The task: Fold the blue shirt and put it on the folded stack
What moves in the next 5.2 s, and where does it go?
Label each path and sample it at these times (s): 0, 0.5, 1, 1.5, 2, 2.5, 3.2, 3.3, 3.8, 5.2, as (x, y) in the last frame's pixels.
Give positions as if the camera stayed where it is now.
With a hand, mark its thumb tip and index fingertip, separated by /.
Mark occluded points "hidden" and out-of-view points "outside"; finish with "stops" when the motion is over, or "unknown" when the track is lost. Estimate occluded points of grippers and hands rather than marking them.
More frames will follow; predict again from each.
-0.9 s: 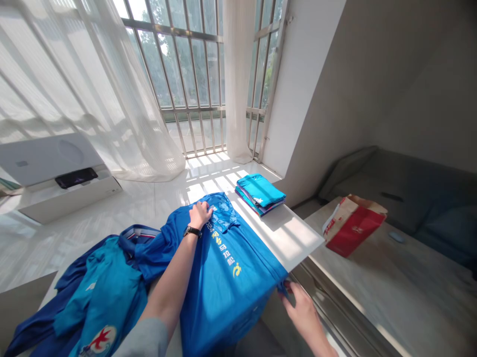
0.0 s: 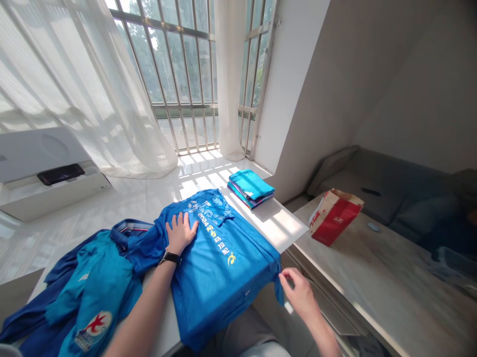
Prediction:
left hand: (196, 223)/(188, 214) (194, 233)/(187, 222) (168, 231)/(163, 221) (146, 230)/(144, 234) (155, 219)/(153, 221) (175, 222)/(177, 219) (166, 219)/(166, 220) (165, 218)/(166, 217) (198, 230)/(193, 221) (227, 204)/(226, 202)
right hand: (281, 273)/(281, 280) (221, 229)/(219, 224) (215, 226)/(218, 214) (216, 224)/(218, 214) (198, 234)/(194, 229) (193, 235)/(192, 229) (191, 229)/(187, 224) (192, 232)/(189, 223) (220, 228)/(217, 227) (282, 267)/(280, 264)

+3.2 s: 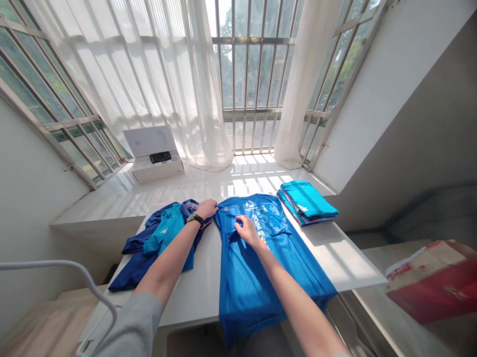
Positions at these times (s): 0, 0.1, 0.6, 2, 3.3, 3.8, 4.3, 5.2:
left hand: (217, 208)/(217, 209) (217, 207)/(218, 207) (242, 227)/(239, 217) (275, 212)/(274, 209) (277, 207)/(272, 207) (274, 209)/(271, 199) (262, 212)/(258, 202) (235, 333)/(234, 332)
right hand: (236, 224)/(234, 218) (236, 227)/(235, 218) (264, 234)/(261, 231) (334, 309)/(331, 304) (321, 319)/(320, 320) (324, 296)/(321, 308) unknown

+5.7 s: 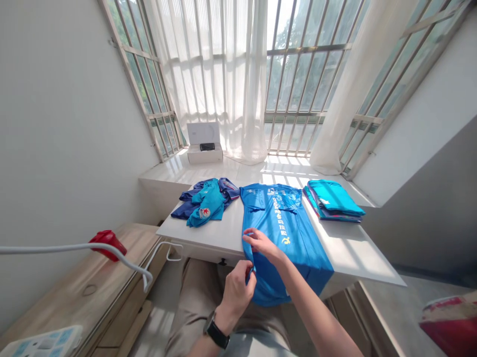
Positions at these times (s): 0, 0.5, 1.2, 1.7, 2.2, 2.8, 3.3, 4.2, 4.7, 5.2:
royal blue T-shirt with white lettering: (277, 230) (279, 228) (278, 233) (277, 236) (275, 231) (269, 222) (275, 216) (272, 222) (272, 226) (271, 229)
left hand: (251, 273)/(255, 271) (255, 316)/(263, 292) unknown
right hand: (242, 235)/(243, 235) (253, 226)/(255, 225) (255, 192)/(257, 189) (273, 192)/(271, 192) (282, 206)/(283, 200) (279, 196)/(280, 191) (286, 245)/(278, 248) (247, 268)/(249, 278) (262, 283)/(263, 290) (298, 281)/(301, 277)

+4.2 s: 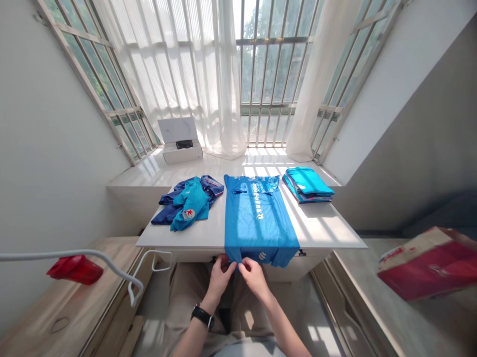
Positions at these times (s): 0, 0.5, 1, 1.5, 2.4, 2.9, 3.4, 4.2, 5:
royal blue T-shirt with white lettering: (257, 213) (257, 217) (256, 220) (258, 221) (258, 219) (258, 218) (259, 231) (256, 231) (257, 215)
left hand: (236, 262)/(231, 259) (236, 264)/(235, 263) (241, 275)/(243, 274) (269, 283)/(265, 267) (296, 296)/(290, 286) (237, 265)/(230, 260) unknown
right hand: (238, 262)/(240, 270) (253, 272)/(254, 279) (284, 264)/(287, 259) (297, 271)/(291, 274) unknown

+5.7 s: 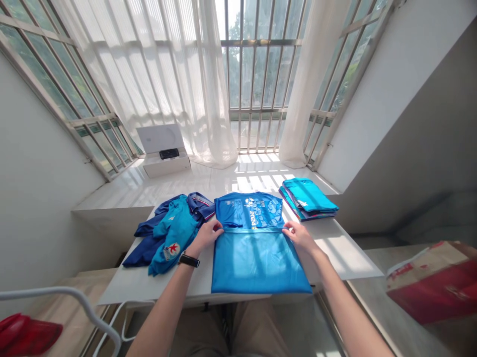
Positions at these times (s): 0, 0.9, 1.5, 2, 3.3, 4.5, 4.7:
royal blue T-shirt with white lettering: (253, 241) (252, 239) (255, 244) (257, 245) (260, 241) (257, 270) (259, 275)
left hand: (222, 229)/(221, 230) (234, 243)/(228, 226) (236, 274)/(233, 249) (236, 276)/(234, 251) (234, 262)/(234, 243) (210, 321)/(220, 315) (209, 303)/(217, 303)
right hand: (283, 228)/(283, 229) (266, 236)/(268, 220) (278, 267)/(282, 248) (282, 214)/(277, 213) (331, 295)/(331, 299) unknown

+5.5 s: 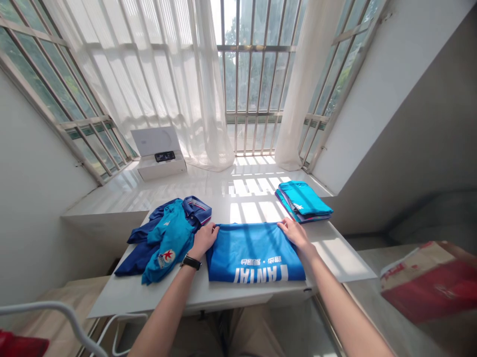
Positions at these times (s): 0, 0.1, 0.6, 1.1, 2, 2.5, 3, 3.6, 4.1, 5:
royal blue T-shirt with white lettering: (253, 251) (252, 252) (251, 251) (250, 239) (244, 223) (243, 224) (243, 224) (244, 222) stops
left hand: (217, 227)/(216, 231) (217, 227)/(215, 230) (226, 234)/(228, 226) (239, 260)/(238, 243) (238, 251)/(238, 234) (230, 251)/(236, 247) (222, 247)/(227, 247) (229, 238)/(233, 234) (240, 259)/(242, 260) (237, 242)/(239, 242)
right hand: (279, 223)/(281, 226) (278, 223)/(280, 226) (274, 237)/(277, 230) unknown

